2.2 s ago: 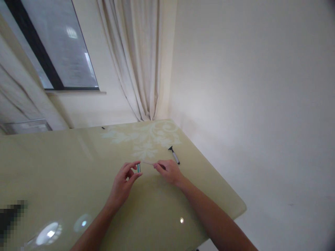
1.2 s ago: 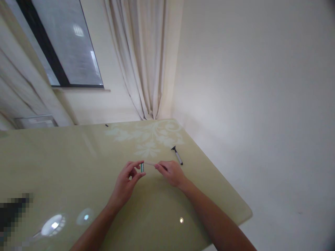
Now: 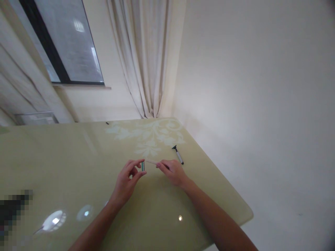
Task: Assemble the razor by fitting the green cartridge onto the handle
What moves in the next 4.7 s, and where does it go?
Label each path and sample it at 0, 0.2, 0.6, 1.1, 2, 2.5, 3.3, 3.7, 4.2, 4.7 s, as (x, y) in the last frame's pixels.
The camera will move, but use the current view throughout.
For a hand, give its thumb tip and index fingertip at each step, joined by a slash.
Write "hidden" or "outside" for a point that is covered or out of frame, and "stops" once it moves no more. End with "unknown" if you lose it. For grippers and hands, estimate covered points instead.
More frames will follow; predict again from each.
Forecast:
white toothbrush: (156, 165) (156, 163) (155, 163) (153, 170) (155, 167) (154, 166) (155, 166) (153, 168) (155, 164) (151, 170)

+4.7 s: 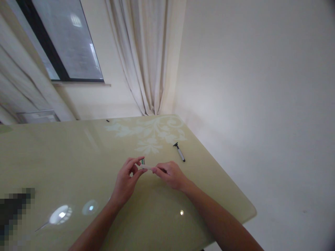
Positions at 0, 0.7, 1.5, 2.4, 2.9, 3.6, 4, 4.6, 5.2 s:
green razor cartridge: (143, 163) (143, 164) (143, 164) (143, 164) (143, 164) (143, 165) (143, 165) (166, 152) (166, 154)
white toothbrush: (152, 168) (154, 167) (154, 168) (154, 168) (155, 167) (154, 166) (161, 158) (187, 143) (187, 148)
left hand: (145, 167)/(144, 158) (145, 167)/(145, 158) (145, 167)/(144, 158) (144, 167)/(144, 158) (145, 167)/(144, 158) (145, 168)/(145, 158) (144, 168)/(143, 159) (169, 154)/(167, 150) (168, 156)/(166, 152)
right hand: (154, 166)/(157, 175) (155, 166)/(155, 174) (155, 166)/(155, 174) (155, 167)/(156, 175) (155, 167)/(156, 174) (155, 165)/(159, 175) (160, 157)/(162, 166) (188, 143)/(185, 145) (189, 150)/(188, 151)

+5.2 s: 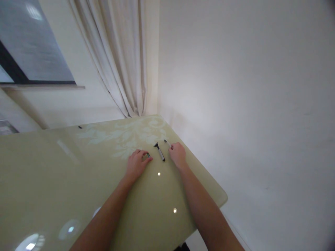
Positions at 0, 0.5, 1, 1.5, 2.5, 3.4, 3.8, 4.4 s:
green razor cartridge: (148, 155) (148, 156) (95, 167) (91, 167) (91, 171) (89, 173) (90, 173) (87, 174)
white toothbrush: (170, 146) (170, 146) (173, 150) (173, 150) (160, 151) (120, 164) stops
black and silver razor handle: (161, 153) (161, 153) (160, 151) (122, 160) (106, 169) stops
green razor cartridge: (156, 144) (156, 144) (155, 145) (115, 155) (102, 158) stops
left hand: (150, 157)/(148, 154) (150, 157)/(148, 153) (101, 168)/(100, 165) (96, 168)/(96, 165) (97, 170)/(97, 167) (95, 173)/(91, 169) (92, 175)/(92, 171) (110, 172)/(105, 180)
right hand: (172, 148)/(171, 150) (168, 142)/(168, 144) (159, 151)/(158, 151) (124, 162)/(123, 161) (163, 153)/(159, 151) (139, 167)/(141, 167) (136, 170)/(137, 171) (134, 170)/(136, 171)

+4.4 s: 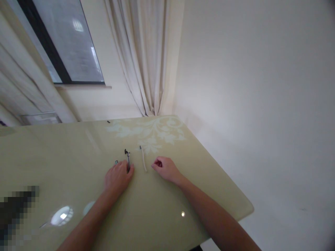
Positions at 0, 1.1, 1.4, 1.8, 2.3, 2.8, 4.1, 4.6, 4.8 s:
green razor cartridge: (116, 162) (116, 162) (116, 162) (116, 162) (116, 162) (116, 164) (147, 168) stops
black and silver razor handle: (129, 162) (152, 175) (151, 175) (169, 153) (180, 148) (172, 154) (157, 164) (158, 171) (157, 172)
green razor cartridge: (126, 151) (141, 168) (141, 172) (145, 165) (167, 153) hidden (168, 152) stops
left hand: (132, 165)/(128, 171) (143, 174)/(144, 165) (143, 177)/(143, 168) (148, 167)/(147, 159) (167, 157)/(165, 149) (115, 165)/(110, 158) (147, 173)/(146, 164) (146, 169)/(149, 176) (147, 169)/(149, 177)
right hand: (153, 166)/(154, 167) (148, 170)/(146, 180) (147, 171)/(150, 182) (169, 144)/(164, 151) (180, 139)/(175, 144) (171, 144)/(167, 150) (149, 166)/(148, 171) (146, 173)/(151, 174) (149, 174)/(148, 171)

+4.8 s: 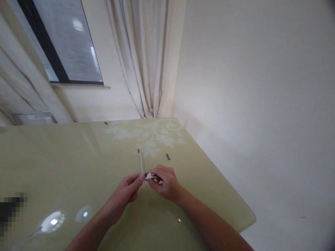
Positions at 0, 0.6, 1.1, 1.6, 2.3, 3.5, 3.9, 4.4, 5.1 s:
black and silver razor handle: (156, 178) (158, 171) (155, 171) (155, 172) (154, 173) (151, 178) stops
left hand: (146, 175)/(147, 182) (145, 176)/(143, 169) (146, 181)/(144, 168) (148, 182)/(145, 169) (147, 182)/(147, 168) (143, 180)/(143, 167) stops
right hand: (147, 179)/(146, 176) (148, 172)/(148, 175) (146, 175)/(145, 177) (146, 176)/(145, 179) (145, 177)/(144, 181) (146, 178)/(150, 189) (146, 178)/(152, 189) (146, 180)/(150, 189) (145, 178)/(148, 186)

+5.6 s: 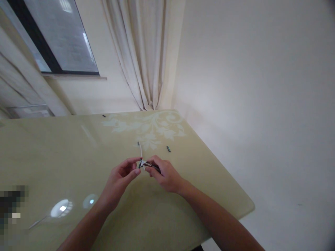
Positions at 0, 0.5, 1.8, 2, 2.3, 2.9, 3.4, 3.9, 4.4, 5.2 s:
green razor cartridge: (140, 163) (175, 138) (173, 142) stops
white toothbrush: (141, 153) (142, 155) (184, 139) (181, 140) (159, 155) (160, 158) (158, 159) (155, 167) (156, 167) (158, 163)
black and silver razor handle: (153, 167) (181, 148) (179, 152) stops
green razor cartridge: (168, 149) (168, 149) (164, 147) (161, 152) (149, 165) (152, 169) (154, 174) (143, 164) stops
left hand: (140, 167)/(141, 159) (147, 166)/(139, 170) (166, 150)/(164, 146) (162, 155)/(160, 151) (150, 170)/(146, 162) (154, 174)/(150, 169) (155, 176)/(154, 163) (144, 167)/(143, 158) stops
right hand: (147, 167)/(146, 166) (177, 142)/(176, 145) (180, 134)/(180, 144) (174, 137)/(174, 147) (152, 159)/(152, 165) (153, 167)/(156, 169) (149, 169)/(152, 171) (155, 165)/(158, 177) (156, 167)/(163, 176) (156, 166)/(164, 173)

